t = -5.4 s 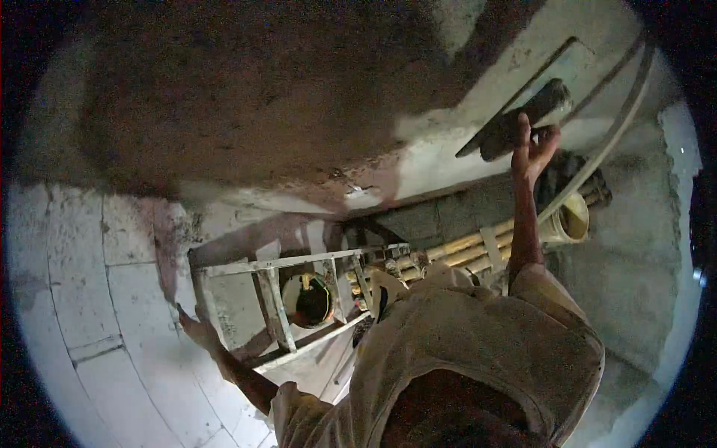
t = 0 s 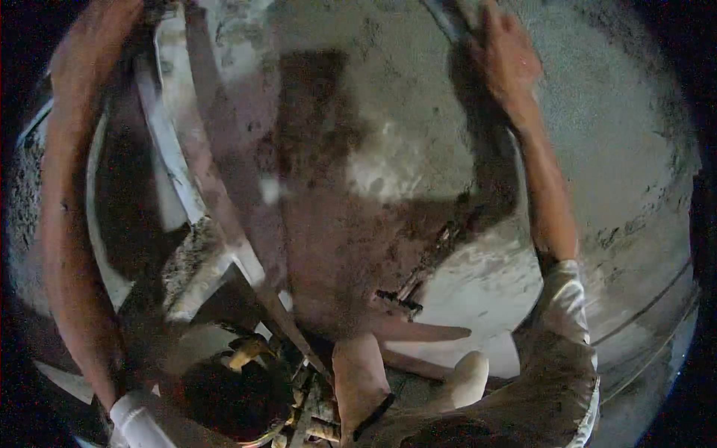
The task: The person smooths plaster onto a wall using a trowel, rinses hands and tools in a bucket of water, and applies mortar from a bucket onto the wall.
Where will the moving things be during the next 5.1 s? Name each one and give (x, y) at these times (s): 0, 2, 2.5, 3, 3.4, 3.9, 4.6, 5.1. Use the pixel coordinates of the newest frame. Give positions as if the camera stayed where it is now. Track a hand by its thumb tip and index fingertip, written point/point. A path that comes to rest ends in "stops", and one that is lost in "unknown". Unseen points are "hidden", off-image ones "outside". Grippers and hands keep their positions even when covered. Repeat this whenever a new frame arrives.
rectangular plastering float: (455, 22) (629, 195) (586, 148) (575, 220) (485, 52) (316, 13) (366, 60) (522, 111)
right hand: (487, 42)/(496, 11) (638, 179)/(656, 182) (578, 159)/(604, 161) (585, 216)/(605, 228) (488, 21)/(532, 19) (307, 20)/outside (366, 2)/outside (527, 101)/(566, 99)

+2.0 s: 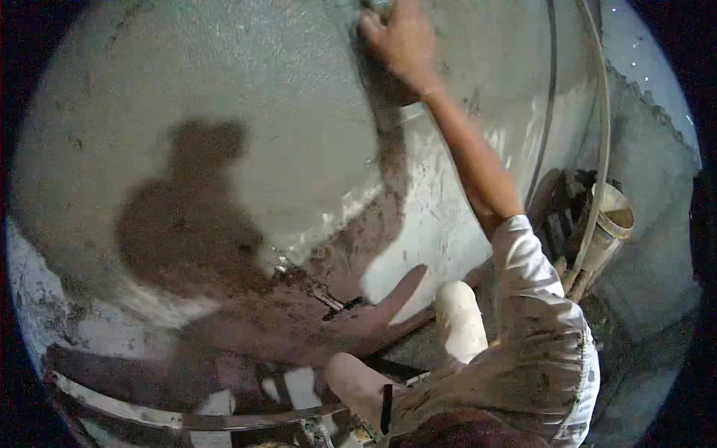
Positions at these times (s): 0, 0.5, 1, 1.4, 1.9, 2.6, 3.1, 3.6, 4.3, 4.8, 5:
rectangular plastering float: (381, 39) (269, 84) (359, 134) (121, 174) (74, 262) (112, 259) (186, 159) (103, 274) (100, 261) (149, 282) (145, 209)
right hand: (370, 14)/outside (276, 103)/(304, 62) (359, 122)/(400, 96) (96, 159)/(105, 106) (76, 270)/(65, 238) (72, 234)/(63, 194) (176, 149)/(187, 99) (65, 249)/(55, 214) (95, 258)/(81, 230) (170, 298)/(153, 273) (152, 222)/(144, 188)

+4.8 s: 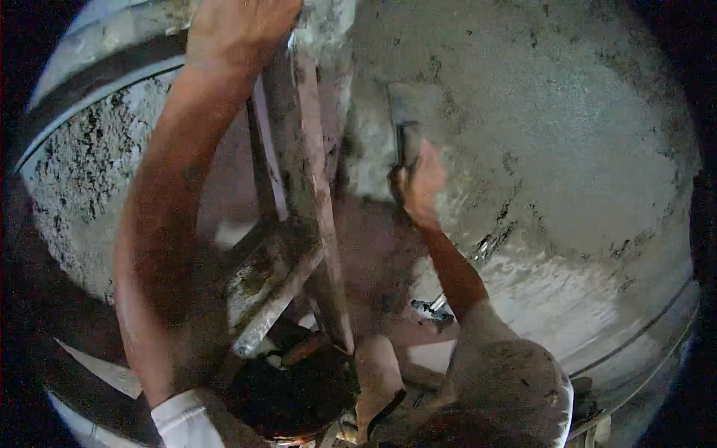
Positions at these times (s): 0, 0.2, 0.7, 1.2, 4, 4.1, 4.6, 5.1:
rectangular plastering float: (411, 137) (511, 121) (420, 125) (464, 71) (490, 446) outside hidden hidden
left hand: (271, 8)/(259, 5) (269, 6)/outside (252, 17)/outside (224, 13)/outside unknown
right hand: (404, 164)/(430, 139) (499, 129)/(534, 119) (428, 150)/(442, 119) (471, 29)/(503, 16) (493, 446)/(501, 443) outside outside/(474, 442) (523, 428)/(526, 412)

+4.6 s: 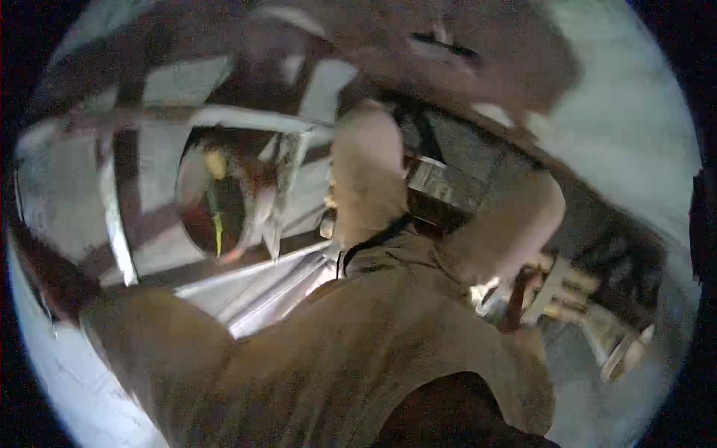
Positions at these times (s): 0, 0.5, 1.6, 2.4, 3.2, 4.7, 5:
mortar bucket with yellow handle: (218, 199) (218, 199) (212, 232) hidden (85, 253) (63, 258) (67, 258)
right hand: (516, 261)/(528, 253) (564, 286)/(579, 263) (504, 427)/(566, 380) unknown

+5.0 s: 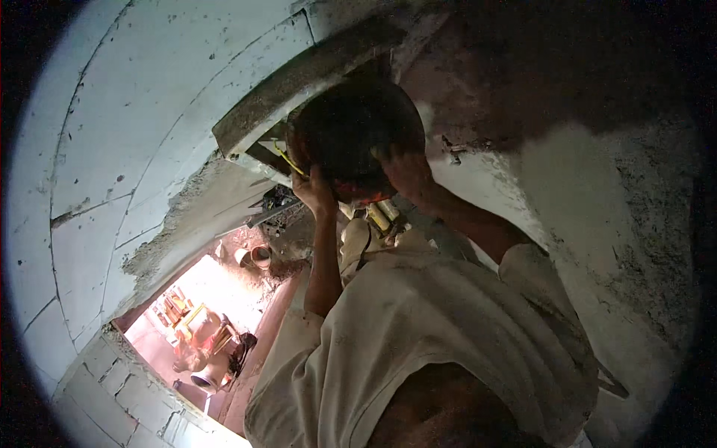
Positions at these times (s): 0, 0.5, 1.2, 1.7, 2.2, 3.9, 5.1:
mortar bucket with yellow handle: (355, 139) (354, 139) (367, 141) (404, 181) (494, 241) (424, 140) (487, 222)
pointed trowel with wooden handle: (378, 152) (396, 148) (423, 143) (443, 172) hidden (629, 218) (446, 202)
left hand: (317, 161)/(310, 152) (310, 158)/(302, 146) (330, 162)/(322, 152) (381, 173)/(380, 150) (490, 231)/(495, 207) (429, 113)/(430, 93) (495, 192)/(506, 178)
right hand: (397, 157)/(381, 144) (375, 162)/(370, 145) (431, 157)/(429, 140) (461, 216)/(468, 201) (443, 250)/(439, 242) (622, 237)/(615, 244) (453, 260)/(441, 251)

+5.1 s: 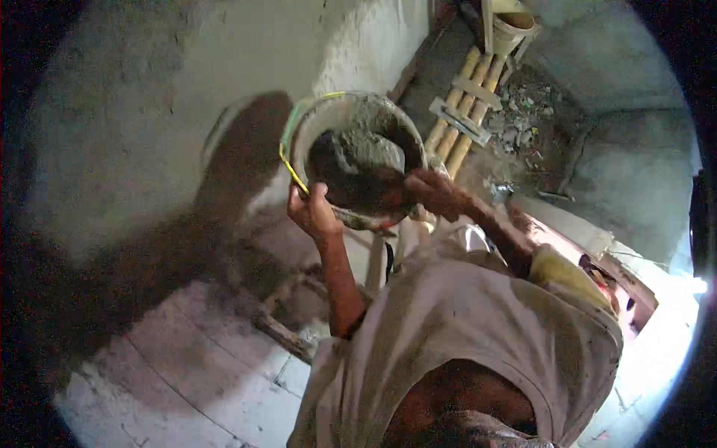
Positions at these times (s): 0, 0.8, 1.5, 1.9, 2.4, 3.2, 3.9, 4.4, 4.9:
mortar bucket with yellow handle: (356, 160) (324, 180) (334, 184) (340, 152) (333, 150) (317, 197) (341, 167) (321, 154) (292, 164)
pointed trowel with wooden handle: (370, 179) (352, 184) (341, 186) (349, 160) (607, 36) (337, 156) (348, 205) (325, 171) hidden
left hand: (320, 184)/(301, 171) (290, 207)/(283, 199) (307, 209)/(288, 201) (301, 176)/(293, 184) (290, 179)/(281, 176) (289, 227)/(273, 225) (303, 191)/(288, 174) (278, 177)/(274, 182) (259, 203)/(256, 205)
right hand: (415, 181)/(414, 189) outside (385, 185)/(382, 178) (393, 181)/(382, 175) (535, 48)/(542, 51) (392, 166)/(381, 153) (391, 208)/(378, 207) (376, 189)/(362, 182) unknown

